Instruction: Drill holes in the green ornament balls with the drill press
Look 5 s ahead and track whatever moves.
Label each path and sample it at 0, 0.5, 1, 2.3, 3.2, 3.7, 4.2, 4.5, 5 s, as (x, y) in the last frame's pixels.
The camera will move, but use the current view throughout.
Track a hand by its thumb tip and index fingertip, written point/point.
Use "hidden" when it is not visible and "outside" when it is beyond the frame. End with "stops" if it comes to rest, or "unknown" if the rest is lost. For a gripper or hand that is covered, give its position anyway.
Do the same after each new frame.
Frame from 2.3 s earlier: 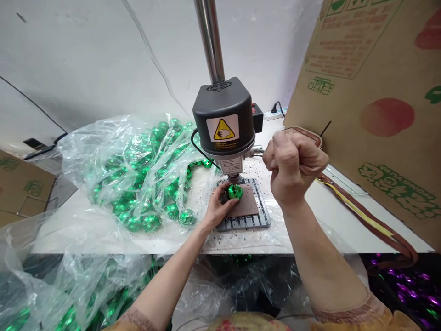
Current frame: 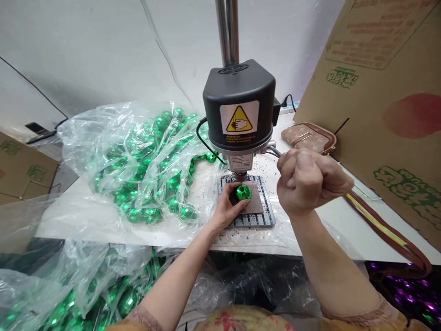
drill press feed lever: (276, 153) (277, 154) (279, 147) (277, 146) (284, 147) (286, 146) (282, 146) (279, 150) (277, 152)
green ornament ball: (212, 157) (212, 157) (212, 157) (208, 157) (236, 192) (240, 192) stops
left hand: (249, 199)/(240, 186) (249, 199)/(240, 186) (246, 199)/(236, 188) (215, 159)/(212, 153) (237, 197)/(234, 181) (243, 197)/(238, 182) (247, 199)/(240, 184) stops
right hand: (294, 156)/(306, 187) (290, 166)/(305, 192) (297, 103)/(306, 149) (301, 107)/(306, 153) (305, 109)/(309, 157) (306, 99)/(304, 154) (304, 103)/(304, 153) (304, 136)/(305, 176) (298, 149)/(306, 181)

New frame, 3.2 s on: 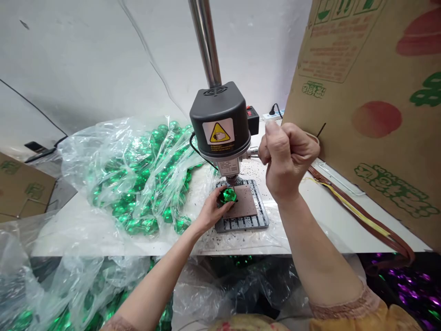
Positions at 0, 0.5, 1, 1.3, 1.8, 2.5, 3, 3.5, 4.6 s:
green ornament ball: (229, 196) (232, 195) (235, 197) (235, 197) (234, 196) (234, 197) (234, 198) (242, 272) hidden
left hand: (232, 201)/(228, 186) (237, 201)/(232, 187) (241, 203)/(234, 189) (241, 203)/(234, 190) (242, 203)/(235, 190) (242, 203)/(235, 191) (241, 203)/(233, 191) (250, 289)/(253, 272) (196, 179)/(197, 171)
right hand: (267, 123)/(278, 160) (266, 116)/(274, 157) (266, 119)/(274, 156) (271, 143)/(279, 176) (270, 153)/(282, 180) (268, 166)/(282, 188) (269, 139)/(277, 173) (266, 129)/(276, 165) (268, 132)/(276, 166)

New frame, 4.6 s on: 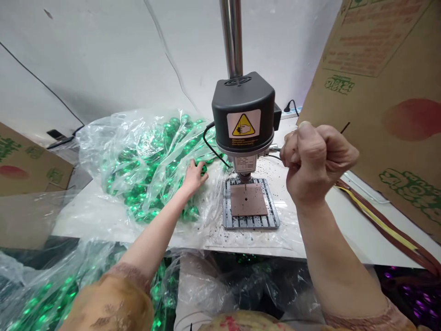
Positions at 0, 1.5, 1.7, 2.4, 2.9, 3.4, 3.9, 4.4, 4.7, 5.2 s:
green ornament ball: (202, 168) (242, 190) (244, 191) (247, 194) (247, 195) (247, 195) (248, 195) (246, 195) (256, 258) hidden
left hand: (205, 173)/(206, 165) (247, 197)/(240, 181) (248, 200)/(241, 183) (252, 202)/(244, 185) (252, 203)/(245, 186) (252, 203)/(245, 187) (252, 203)/(245, 187) (251, 202)/(242, 187) (258, 265)/(257, 251) (209, 194)/(214, 187)
right hand: (300, 125)/(303, 164) (302, 131)/(303, 170) (301, 132)/(303, 170) (294, 96)/(300, 143) (298, 136)/(301, 174) (296, 151)/(304, 181) (290, 162)/(303, 188) (297, 129)/(302, 168) (299, 121)/(305, 160) (300, 125)/(304, 165)

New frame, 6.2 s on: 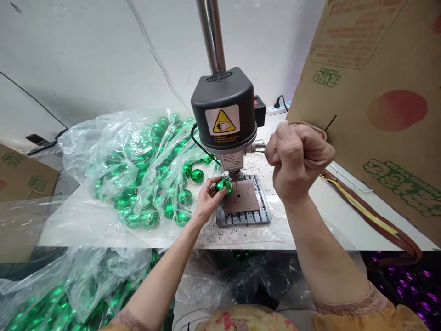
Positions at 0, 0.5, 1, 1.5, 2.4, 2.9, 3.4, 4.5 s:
green ornament ball: (225, 188) (230, 190) (237, 191) (238, 191) (237, 192) (237, 191) (238, 192) hidden
left hand: (229, 189)/(222, 179) (233, 195)/(229, 181) (240, 196)/(237, 181) (243, 198)/(236, 183) (244, 198)/(237, 184) (244, 198)/(237, 184) (244, 198)/(236, 184) (202, 174)/(201, 172)
right hand: (278, 126)/(285, 164) (280, 129)/(286, 167) (280, 127)/(283, 166) (275, 99)/(283, 144) (278, 146)/(289, 176) (276, 156)/(288, 183) (276, 133)/(284, 169) (278, 109)/(284, 150)

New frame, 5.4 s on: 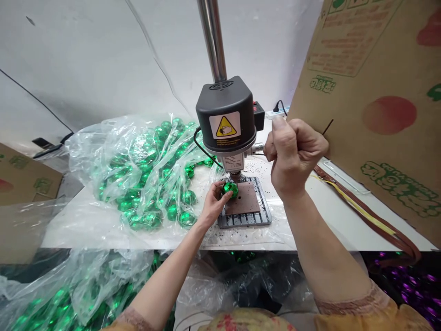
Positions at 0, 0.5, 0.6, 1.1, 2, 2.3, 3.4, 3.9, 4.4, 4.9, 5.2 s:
green ornament ball: (230, 190) (237, 191) (239, 192) (240, 192) (240, 191) (240, 191) (237, 226) hidden hidden hidden hidden
left hand: (232, 190)/(226, 184) (241, 196)/(233, 184) (243, 198)/(236, 185) (244, 200)/(237, 186) (245, 201)/(238, 186) (245, 201)/(238, 186) (248, 237)/(239, 220) (220, 227)/(228, 218) unknown
right hand: (276, 119)/(281, 157) (273, 105)/(278, 144) (270, 98)/(277, 139) (270, 105)/(279, 143) (276, 151)/(287, 178) (274, 158)/(287, 182) (272, 104)/(284, 144) (274, 115)/(284, 153) (276, 119)/(282, 156) stops

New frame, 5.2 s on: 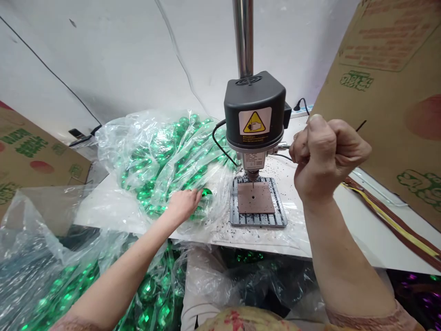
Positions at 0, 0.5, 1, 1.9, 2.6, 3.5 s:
green ornament ball: (205, 195) (218, 185) (249, 186) (256, 190) stops
left hand: (202, 192)/(195, 198) (224, 191)/(217, 180) (251, 188)/(245, 180) (258, 197)/(252, 183) stops
right hand: (311, 118)/(311, 158) (311, 120)/(313, 160) (312, 121)/(313, 160) (311, 117)/(313, 158) (309, 148)/(317, 177) (302, 159)/(310, 187)

